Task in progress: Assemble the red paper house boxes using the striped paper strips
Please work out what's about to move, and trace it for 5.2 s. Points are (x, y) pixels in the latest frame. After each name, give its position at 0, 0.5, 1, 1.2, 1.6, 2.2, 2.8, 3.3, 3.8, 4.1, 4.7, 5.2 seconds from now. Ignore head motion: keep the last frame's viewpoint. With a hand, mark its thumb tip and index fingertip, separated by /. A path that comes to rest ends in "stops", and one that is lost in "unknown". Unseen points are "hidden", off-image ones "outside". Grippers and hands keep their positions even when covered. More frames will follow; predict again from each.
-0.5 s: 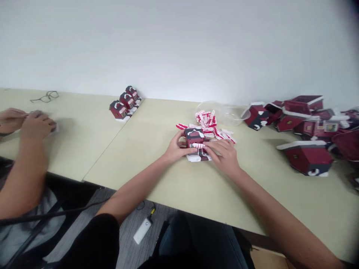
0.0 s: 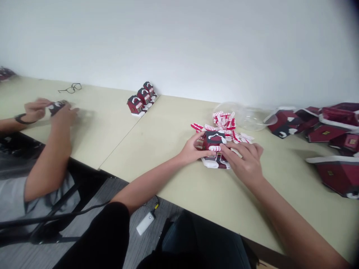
red paper house box: (214, 149) (215, 149) (214, 149) (215, 150) (209, 142) (133, 110) (134, 105) (135, 102) (135, 102) (135, 102) (135, 102) hidden
red paper house box: (338, 175) (338, 175) (338, 175) (338, 175) (338, 175) (338, 175) (337, 169) (337, 165) (271, 159) (233, 141) (202, 127) (225, 150)
red and white striped paper strip: (215, 148) (215, 150) (217, 149) (217, 150) (210, 142) hidden hidden hidden (145, 102) (145, 102) (145, 102) hidden
red and white striped paper strip: hidden hidden hidden hidden hidden hidden hidden hidden hidden hidden (221, 146) (248, 145)
left hand: (218, 154)/(210, 133) (219, 158)/(212, 132) (221, 153)/(211, 135) (221, 151)/(211, 136) (209, 143)/(200, 127) (137, 108)/(125, 104) (137, 106)/(125, 99) (164, 102)/(142, 89) (253, 176)/(275, 166) (227, 152)/(229, 138) (202, 124)/(192, 117) (227, 144)/(218, 139)

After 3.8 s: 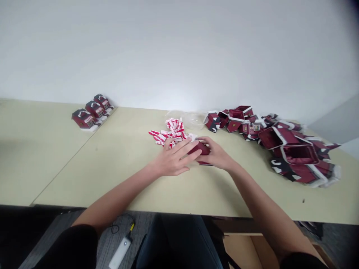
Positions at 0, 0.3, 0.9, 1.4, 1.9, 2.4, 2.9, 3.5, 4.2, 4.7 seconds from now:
red paper house box: (199, 151) (175, 142) (154, 134) (174, 151) (177, 153) stops
red and white striped paper strip: hidden hidden (174, 148) (186, 143) (179, 148) (176, 150) (176, 150) (175, 151) (173, 150) (175, 155)
left hand: (191, 166)/(199, 155) (173, 153)/(172, 141) (152, 133)/(145, 128) (172, 146)/(169, 143) (177, 156)/(173, 141) (178, 155)/(172, 142) (179, 156)/(172, 142) (179, 155)/(172, 143) (177, 152)/(172, 143) (177, 158)/(170, 142)
right hand: (193, 158)/(195, 142) (187, 143)/(187, 127) (178, 150)/(174, 148) (184, 147)/(187, 141) (182, 150)/(183, 152) (181, 152)/(178, 153) (181, 152)/(179, 154) (181, 151)/(179, 154) (180, 153)/(176, 153) (177, 159)/(183, 140)

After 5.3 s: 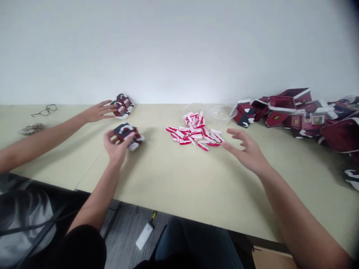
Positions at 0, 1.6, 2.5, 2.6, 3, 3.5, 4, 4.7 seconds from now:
red paper house box: (127, 136) (97, 136) (97, 136) (97, 136) (97, 136) (97, 136) (97, 136) hidden
red paper house box: (243, 114) (246, 115) (212, 156) (206, 157) (201, 151) (195, 148) (192, 144) (197, 146)
red and white striped paper strip: (131, 136) (98, 136) (98, 136) (98, 136) (98, 136) (98, 136) hidden hidden
red and white striped paper strip: hidden hidden hidden hidden hidden hidden (218, 138) (205, 151)
left hand: (135, 135)/(116, 131) (199, 151)/(195, 132) (212, 169)/(209, 146) (200, 164)/(203, 142) (191, 150)/(195, 135) (198, 148)/(191, 133) (193, 139)/(188, 133) (200, 145)/(194, 128)
right hand: (222, 144)/(227, 132) (243, 120)/(258, 118) (219, 145)/(215, 142) (219, 146)/(216, 144) (220, 145)/(216, 143) (227, 146)/(219, 142) (220, 143)/(215, 133) (207, 151)/(211, 150)

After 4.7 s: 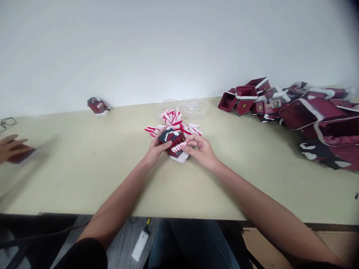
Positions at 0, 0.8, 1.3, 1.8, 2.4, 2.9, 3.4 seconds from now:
red paper house box: (174, 143) (175, 145) (176, 145) (176, 145) (176, 151) stops
red and white striped paper strip: (179, 147) (180, 148) (179, 147) (179, 148) (178, 154) stops
left hand: (173, 141)/(169, 125) (181, 158)/(172, 128) (181, 156)/(173, 129) (182, 155)/(173, 128) (179, 161)/(175, 134) stops
right hand: (180, 146)/(185, 145) (183, 142)/(184, 143) (182, 144)/(183, 143) (182, 144)/(184, 144) (178, 154)/(181, 137) stops

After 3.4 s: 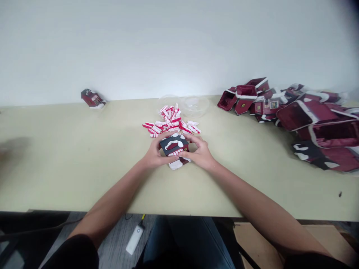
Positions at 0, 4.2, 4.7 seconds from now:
left hand: (179, 160)/(176, 133) (159, 123)/(151, 107) (164, 141)/(166, 130)

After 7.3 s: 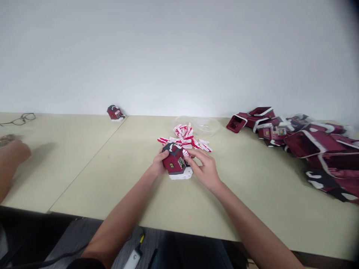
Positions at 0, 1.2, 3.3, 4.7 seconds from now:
red paper house box: hidden (180, 162) (72, 151) (72, 151)
red paper house box: (237, 123) (237, 123) (236, 123) (180, 153)
right hand: (186, 157)/(183, 152) (187, 159)/(184, 156) (240, 122)/(243, 120) (208, 147)/(206, 146)

